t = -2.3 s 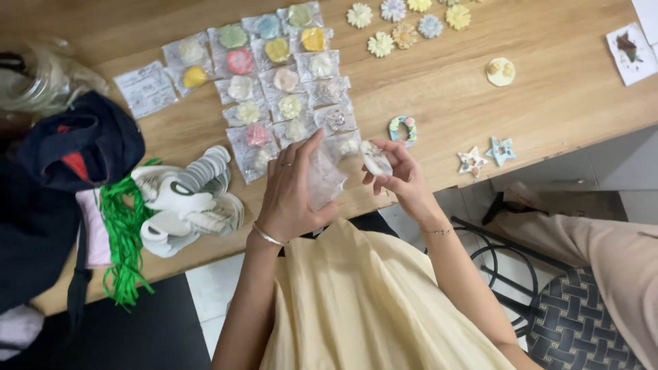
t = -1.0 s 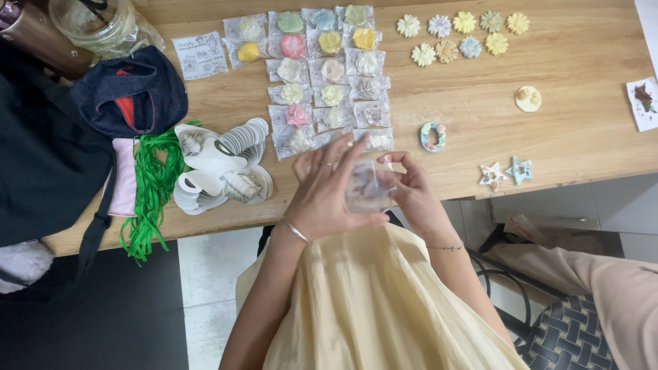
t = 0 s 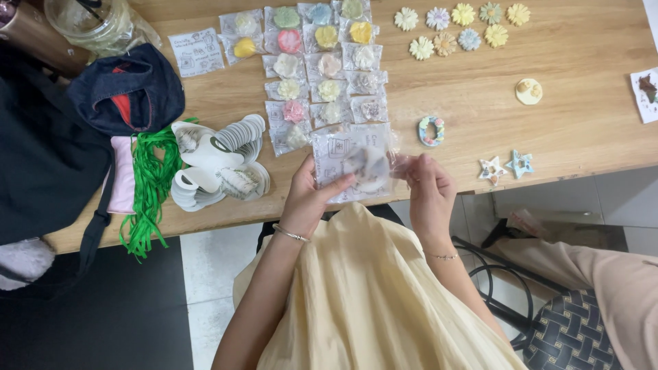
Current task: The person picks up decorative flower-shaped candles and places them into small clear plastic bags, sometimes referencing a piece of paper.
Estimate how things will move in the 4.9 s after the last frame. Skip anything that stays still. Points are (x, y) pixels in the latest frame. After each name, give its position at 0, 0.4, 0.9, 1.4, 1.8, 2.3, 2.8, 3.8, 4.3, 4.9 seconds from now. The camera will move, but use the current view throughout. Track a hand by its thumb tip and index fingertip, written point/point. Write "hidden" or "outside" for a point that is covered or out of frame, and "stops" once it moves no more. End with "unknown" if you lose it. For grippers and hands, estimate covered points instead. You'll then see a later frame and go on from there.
round white wax ornament: (368, 170) (369, 168) (367, 180) (390, 172) (412, 194) (410, 207) (407, 205) (400, 186) (370, 171) (333, 152)
clear plastic bag with printed card: (352, 162) (360, 163) (380, 176) (398, 162) (418, 186) (415, 199) (410, 196) (398, 183) (391, 184) (330, 150)
left hand: (350, 180)/(343, 153) (361, 178)/(349, 150) (379, 194)/(372, 167) (380, 169)/(384, 156) (389, 192)/(378, 151) (405, 222)/(407, 152) (406, 207)/(412, 182) (390, 196)/(394, 178) (382, 187)/(388, 183) (330, 152)/(315, 137)
right hand: (416, 165)/(397, 165) (427, 169)/(411, 157) (420, 182)/(419, 170) (461, 172)/(471, 150) (450, 184)/(442, 186) (443, 189)/(437, 198) (435, 181)/(423, 182) (427, 177)/(425, 185) (424, 179)/(422, 183) (415, 184)/(419, 176)

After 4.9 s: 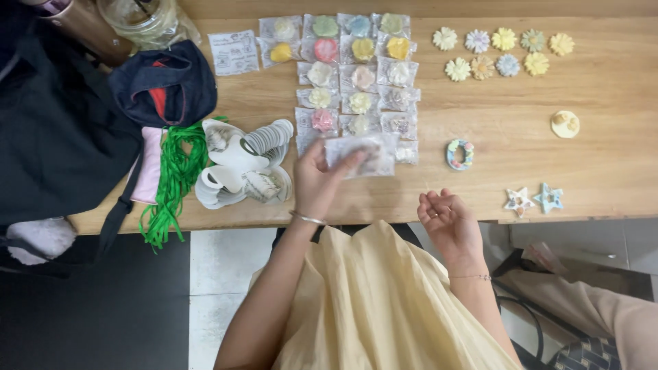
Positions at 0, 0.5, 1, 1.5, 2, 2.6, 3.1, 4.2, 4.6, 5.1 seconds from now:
round white wax ornament: (364, 158) (279, 78) (287, 80) (283, 73) (287, 71) (285, 79) stops
clear plastic bag with printed card: (361, 155) (276, 76) (285, 80) (281, 72) (285, 70) (284, 79) stops
clear plastic bag with printed card: (233, 52) (233, 52) (233, 52) (233, 52) (235, 50) (238, 62) (266, 42) (360, 187) (252, 209) (284, 190)
clear plastic bag with printed card: hidden hidden hidden hidden hidden hidden (265, 44) (376, 192) (334, 156) (285, 109)
left hand: (359, 158)/(346, 141) (275, 78)/(267, 81) (281, 81)/(274, 87) (279, 74)/(270, 82) (279, 75)/(246, 72) (249, 91)/(248, 88) (260, 57)/(255, 61) (323, 173)/(349, 165) (251, 188)/(270, 173) (283, 201)/(274, 202)
right hand: (440, 198)/(443, 190) (430, 201)/(431, 195) (426, 204)/(427, 201) (424, 203)/(423, 200) (424, 203)/(422, 202) (415, 194)/(412, 195) (407, 193)/(407, 191) (381, 188)/(372, 156) (345, 152)/(340, 145) (299, 112)/(300, 110)

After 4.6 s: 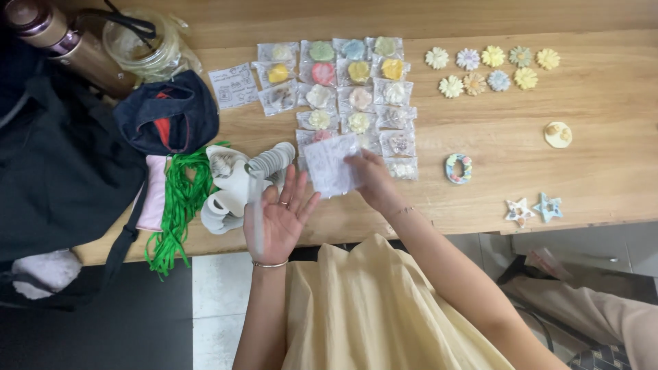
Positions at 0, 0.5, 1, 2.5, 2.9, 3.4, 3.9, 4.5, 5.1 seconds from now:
clear plastic bag with printed card: (256, 216) (289, 200) (318, 185) (392, 212) (389, 205) (392, 218) (395, 218) (398, 218) (419, 226)
clear plastic bag with printed card: (333, 164) (283, 123) (263, 123) stops
left hand: (254, 197)/(272, 183) (286, 211)/(277, 213) (309, 212)/(297, 191) (400, 172)/(394, 176) (390, 173)/(389, 176) (397, 183)/(394, 189) (416, 210)/(418, 206) (391, 253)/(419, 179) (414, 268)/(445, 213)
right hand: (344, 161)/(339, 154) (298, 125)/(299, 124) (347, 165)/(330, 158) (419, 199)/(432, 179) (379, 220)/(393, 183) (384, 222)/(391, 202) (381, 239)/(380, 224) (401, 274)/(379, 243) (423, 289)/(415, 257)

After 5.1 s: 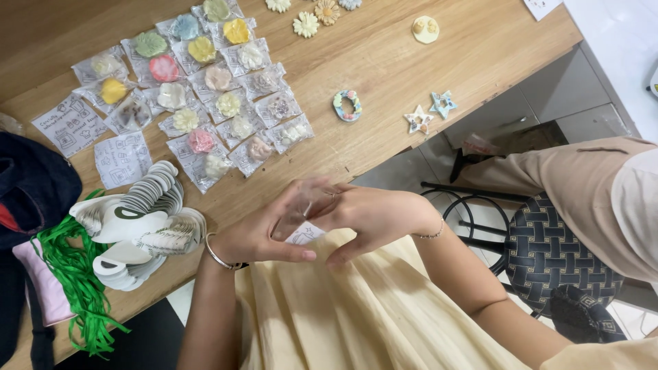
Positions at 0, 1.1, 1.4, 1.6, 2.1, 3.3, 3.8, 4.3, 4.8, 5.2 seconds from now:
white star-shaped wax ornament: (418, 120) (408, 116) (393, 114) (355, 116) (299, 165) (298, 178) (291, 178) (288, 176) (269, 178) (273, 177)
clear plastic bag with printed card: (306, 214) (272, 193) (271, 192) (274, 186) (278, 185) (291, 185) (283, 187) (284, 181) (280, 171) (268, 166)
left hand: (313, 262)/(332, 184) (295, 207)/(258, 155) (295, 207)/(257, 155) (297, 205)/(256, 147) (290, 212)/(257, 144) (304, 217)/(276, 144) (302, 200)/(235, 144) (277, 190)/(263, 157) (280, 186)/(261, 155) (261, 180)/(253, 153)
right hand: (337, 272)/(318, 245) (394, 125)/(417, 123) (387, 126)/(404, 121) (362, 134)/(367, 115) (316, 179)/(303, 143) (315, 185)/(304, 155) (315, 173)/(302, 155) (311, 171)/(307, 156) (336, 144)/(321, 146) (310, 164)/(315, 113)

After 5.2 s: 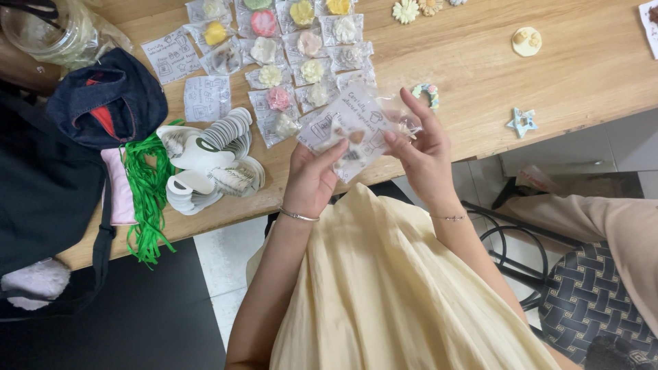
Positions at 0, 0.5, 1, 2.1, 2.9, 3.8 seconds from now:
white star-shaped wax ornament: (350, 142) (360, 155) (364, 152) (362, 152) hidden hidden
clear plastic bag with printed card: (347, 131) (359, 146) (365, 145) (362, 145) (361, 137) (333, 148)
left hand: (337, 142)/(334, 116) (342, 148)/(343, 132) (346, 144)/(349, 141) (359, 161)/(353, 129) (347, 157)/(346, 130) (339, 156)/(319, 144)
right hand: (389, 137)/(406, 91) (398, 132)/(396, 115) (385, 141)/(384, 136) (393, 131)/(400, 143) (383, 131)/(376, 132) (344, 152)/(338, 115)

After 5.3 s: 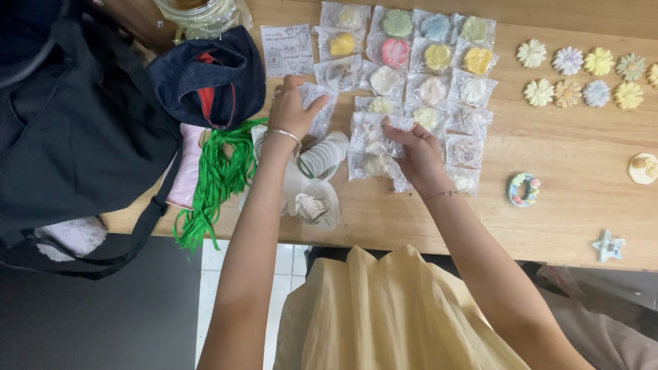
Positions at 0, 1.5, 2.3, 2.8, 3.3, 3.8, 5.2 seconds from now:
white star-shaped wax ornament: (377, 139) (339, 92) (384, 132) stops
clear plastic bag with printed card: (378, 135) (331, 95) (381, 131) stops
clear plastic bag with printed card: (315, 107) (327, 195) (416, 232) (433, 245) (459, 266) (453, 277) (514, 318)
left hand: (329, 104)/(300, 83) (328, 205)/(325, 193) (402, 228)/(397, 207) (435, 237)/(433, 217) (472, 243)/(475, 204) (450, 215)/(439, 221) (469, 335)/(518, 253)
right hand: (392, 132)/(396, 123) (335, 89)/(358, 72) (424, 222)/(444, 175) (454, 224)/(448, 208) (458, 237)/(462, 224) (427, 273)/(458, 236) (479, 329)/(469, 320)

